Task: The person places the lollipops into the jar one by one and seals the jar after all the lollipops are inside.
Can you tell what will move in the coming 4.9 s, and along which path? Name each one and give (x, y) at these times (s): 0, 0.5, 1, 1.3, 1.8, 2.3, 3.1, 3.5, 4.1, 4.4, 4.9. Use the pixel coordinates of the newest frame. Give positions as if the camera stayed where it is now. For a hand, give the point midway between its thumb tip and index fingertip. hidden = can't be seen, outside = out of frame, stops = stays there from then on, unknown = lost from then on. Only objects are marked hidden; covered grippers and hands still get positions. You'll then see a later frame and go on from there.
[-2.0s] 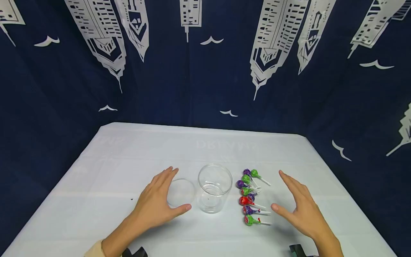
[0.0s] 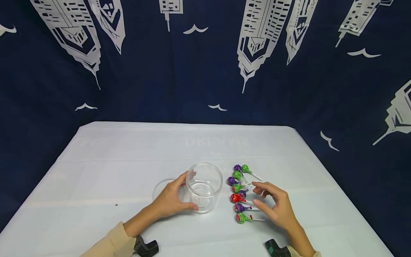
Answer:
red lollipop: (237, 198) (237, 198) (237, 198) (237, 198) (237, 198) (237, 198) (238, 200) (240, 197) (244, 185) (243, 179) (235, 171)
right hand: (257, 192) (257, 196) (252, 201) (252, 202) (251, 203) (251, 204) (251, 202) (254, 199) (260, 188) (259, 182) (250, 173)

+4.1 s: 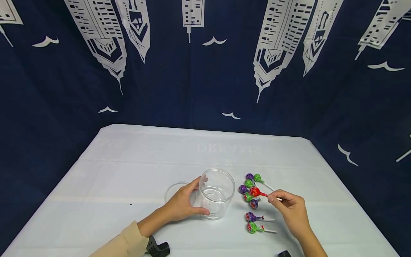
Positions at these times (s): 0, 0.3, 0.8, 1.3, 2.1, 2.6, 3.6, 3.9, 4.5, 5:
red lollipop: (257, 193) (256, 187) (248, 178) (237, 179) (224, 195) (202, 197) stops
right hand: (273, 197) (272, 191) (264, 181) (254, 179) (243, 183) (253, 188) (266, 203) (266, 211) (265, 218) (265, 221)

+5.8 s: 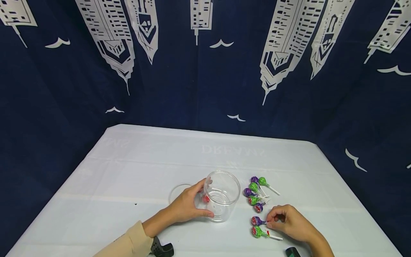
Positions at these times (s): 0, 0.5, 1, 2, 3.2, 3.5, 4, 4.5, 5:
purple lollipop: (258, 222) (259, 220) (259, 216) (257, 203) (246, 186) (237, 188) (224, 204) (220, 198) (220, 198)
right hand: (271, 224) (272, 221) (272, 218) (271, 205) (261, 186) (253, 187) (248, 191) (252, 191) (260, 198)

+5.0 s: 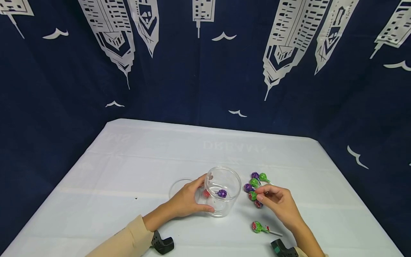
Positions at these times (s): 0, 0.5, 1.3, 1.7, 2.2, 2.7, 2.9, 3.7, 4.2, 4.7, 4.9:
green lollipop: (258, 227) (258, 227) (258, 227) (259, 228) (258, 226) (259, 222) (259, 217) (261, 200) (259, 196) (256, 187) (254, 186)
right hand: (261, 194) (268, 210) (274, 232) (275, 234) (274, 232) (275, 229) (276, 225) (276, 209) (274, 204) (272, 196) (269, 193)

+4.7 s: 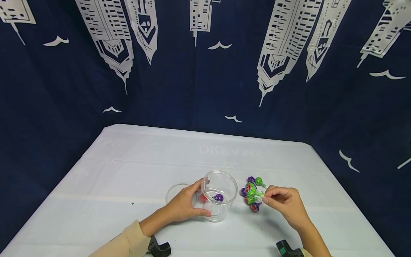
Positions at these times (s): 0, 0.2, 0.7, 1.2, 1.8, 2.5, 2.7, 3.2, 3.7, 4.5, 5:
green lollipop: (252, 190) (250, 189) (239, 186) (233, 188) (219, 213) stops
right hand: (267, 199) (265, 196) (254, 190) (247, 190) (253, 188) (268, 183) (271, 183) (275, 182) (271, 186) (271, 190) (272, 190)

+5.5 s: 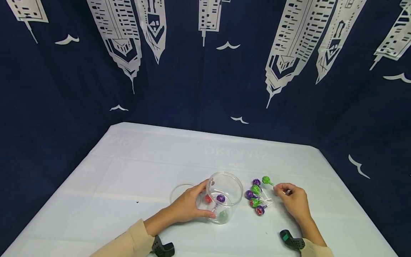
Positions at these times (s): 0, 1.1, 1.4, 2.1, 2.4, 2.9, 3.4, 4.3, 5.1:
green lollipop: (267, 181) (261, 179) (262, 175) (257, 172) (253, 173) (247, 177) (239, 185) (225, 202) (225, 202)
right hand: (280, 189) (275, 186) (275, 183) (272, 177) (267, 176) (261, 179) (253, 183) (258, 185) (273, 186)

